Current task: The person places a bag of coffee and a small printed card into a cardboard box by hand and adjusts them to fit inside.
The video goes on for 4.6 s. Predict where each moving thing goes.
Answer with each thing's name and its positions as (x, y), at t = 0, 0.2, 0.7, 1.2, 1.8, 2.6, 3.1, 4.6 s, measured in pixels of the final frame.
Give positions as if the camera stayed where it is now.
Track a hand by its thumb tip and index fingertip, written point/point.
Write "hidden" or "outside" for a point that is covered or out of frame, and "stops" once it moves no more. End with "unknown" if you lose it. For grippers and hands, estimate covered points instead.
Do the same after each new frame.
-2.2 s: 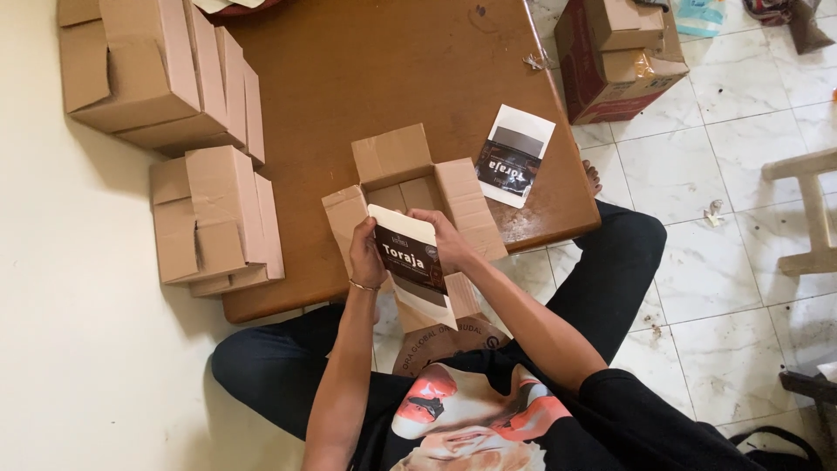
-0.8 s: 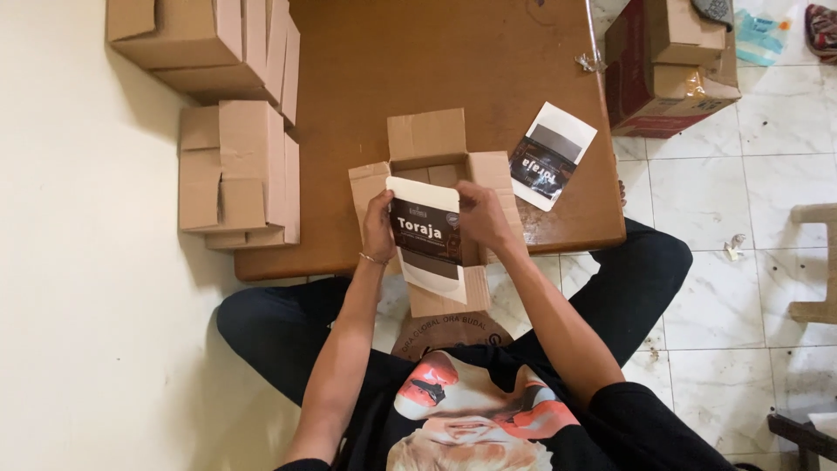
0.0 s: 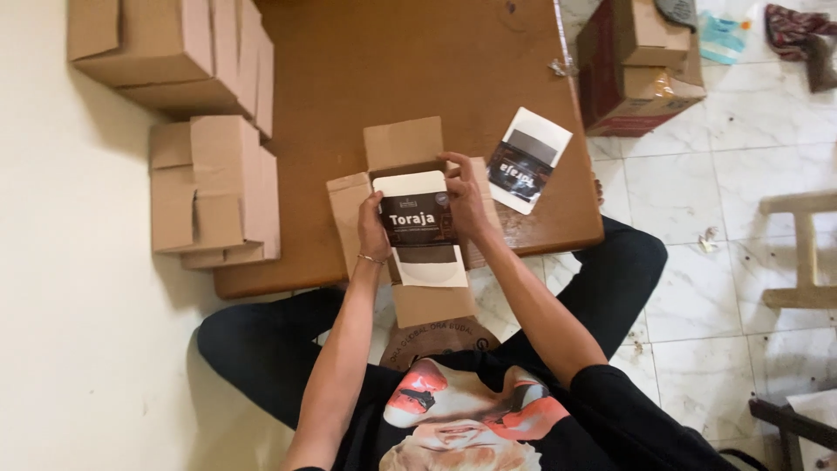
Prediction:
flat black and white Toraja coffee package: (420, 228) (417, 227) (415, 222) (420, 221) (415, 225) (416, 223) (421, 197) (430, 232)
left hand: (373, 196)/(380, 197) (382, 190)/(385, 189) (373, 193)/(377, 203) (382, 191)/(386, 199) (376, 195)/(381, 202) (385, 192)/(385, 194) (398, 168)/(400, 176) (400, 205)/(402, 215)
right hand: (434, 192)/(432, 191) (431, 198)/(426, 196) (431, 189)/(432, 165) (434, 189)/(434, 167) (425, 194)/(426, 186) (449, 197)/(443, 195) (454, 182)/(445, 177) (448, 213)/(445, 204)

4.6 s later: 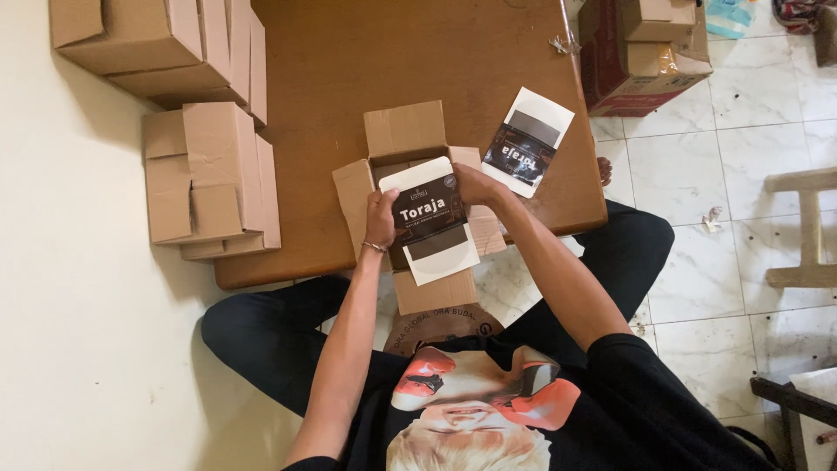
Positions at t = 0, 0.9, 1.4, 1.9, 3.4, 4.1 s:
flat black and white Toraja coffee package: (428, 218) (429, 217) (430, 218) (431, 220) (426, 217) (404, 187)
left hand: (397, 191)/(400, 201) (399, 189)/(400, 201) (403, 187)/(400, 205) (408, 189)/(407, 200) (413, 187)/(408, 187) (383, 163)/(383, 157)
right hand: (446, 198)/(443, 190) (444, 197)/(445, 191) (447, 201)/(447, 197) (448, 203)/(450, 196) (429, 188)/(437, 166) (430, 180)/(432, 158)

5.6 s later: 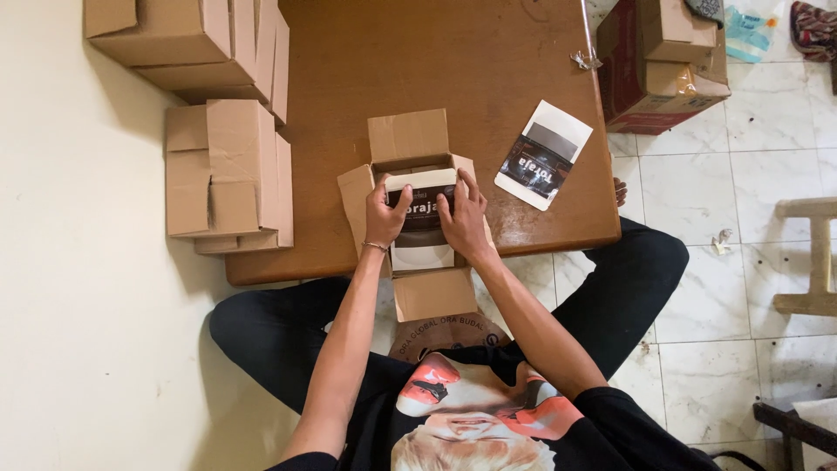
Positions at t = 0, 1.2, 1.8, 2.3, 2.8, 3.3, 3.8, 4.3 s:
right hand: (439, 198)/(454, 172) (427, 206)/(452, 172) (421, 214)/(453, 173) (419, 214)/(453, 172) (421, 215)/(452, 172) (420, 213)/(451, 171) (420, 215)/(449, 175) (430, 216)/(439, 192)

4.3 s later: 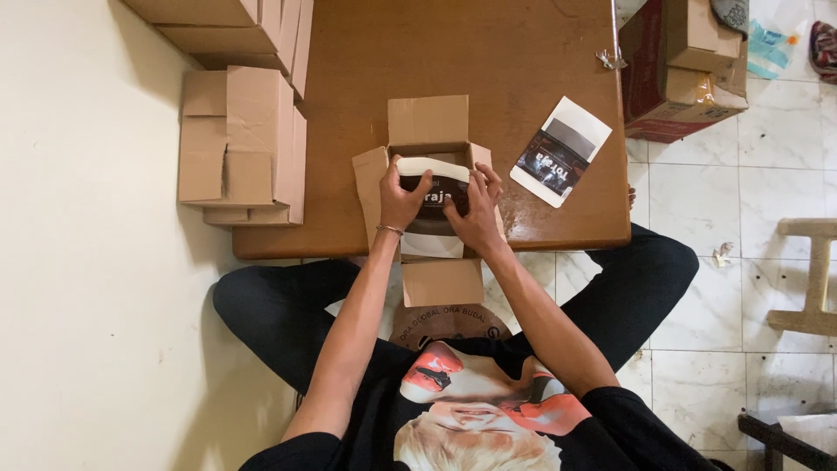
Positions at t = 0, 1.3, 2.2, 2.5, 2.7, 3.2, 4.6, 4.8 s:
left hand: (436, 174)/(416, 166) (445, 175)/(413, 162) (448, 174)/(414, 163) (443, 174)/(414, 163) (433, 170)/(413, 164) (451, 177)/(414, 163) (455, 179)/(415, 158) (460, 183)/(417, 157)
right hand: (445, 203)/(457, 180) (444, 201)/(455, 193) (443, 200)/(456, 198) (442, 200)/(455, 196) (443, 200)/(455, 196) (442, 197)/(454, 195) (446, 200)/(456, 192) (447, 199)/(453, 186)

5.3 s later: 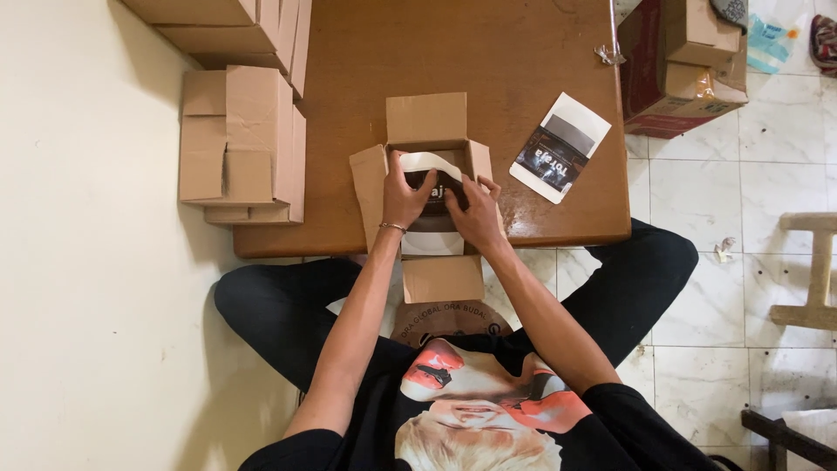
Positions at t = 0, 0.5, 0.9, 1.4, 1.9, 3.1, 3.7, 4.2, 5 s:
left hand: (439, 173)/(415, 158) (411, 172)/(413, 153) (407, 177)/(424, 169) (431, 178)/(425, 168) (411, 177)/(420, 175) (418, 175)/(424, 175) (415, 174)/(421, 176) (436, 177)/(427, 173) (440, 179)/(426, 174)
right hand: (447, 192)/(451, 182) (470, 178)/(461, 200) (469, 173)/(473, 203) (452, 181)/(463, 205) (464, 177)/(469, 204) (462, 176)/(470, 203) (474, 172)/(468, 200) (449, 180)/(462, 200) (452, 180)/(465, 206)

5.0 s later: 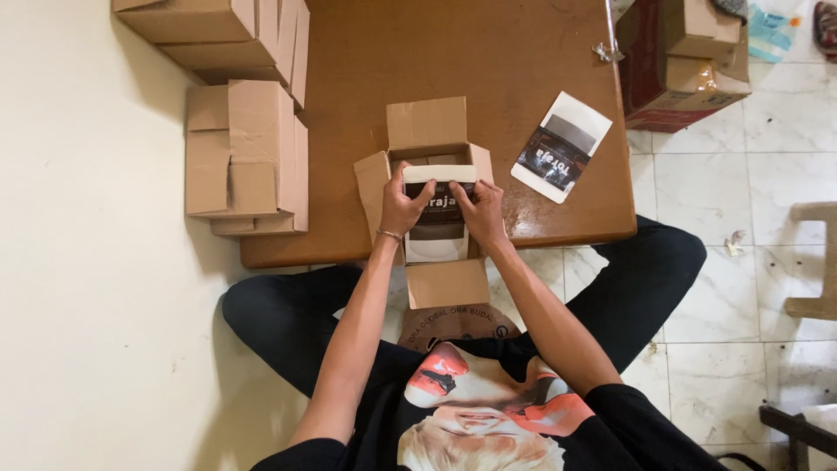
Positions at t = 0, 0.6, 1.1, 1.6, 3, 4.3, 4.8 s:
left hand: (437, 183)/(423, 179) (440, 182)/(426, 174) (418, 178)/(423, 178) (437, 185)/(425, 177) (438, 181)/(421, 177) (419, 178)/(418, 179) (405, 175)/(411, 161)
right hand: (449, 183)/(463, 209) (454, 177)/(465, 203) (473, 175)/(472, 204) (453, 180)/(467, 210) (447, 182)/(463, 206) (459, 182)/(462, 197) (441, 191)/(460, 179)

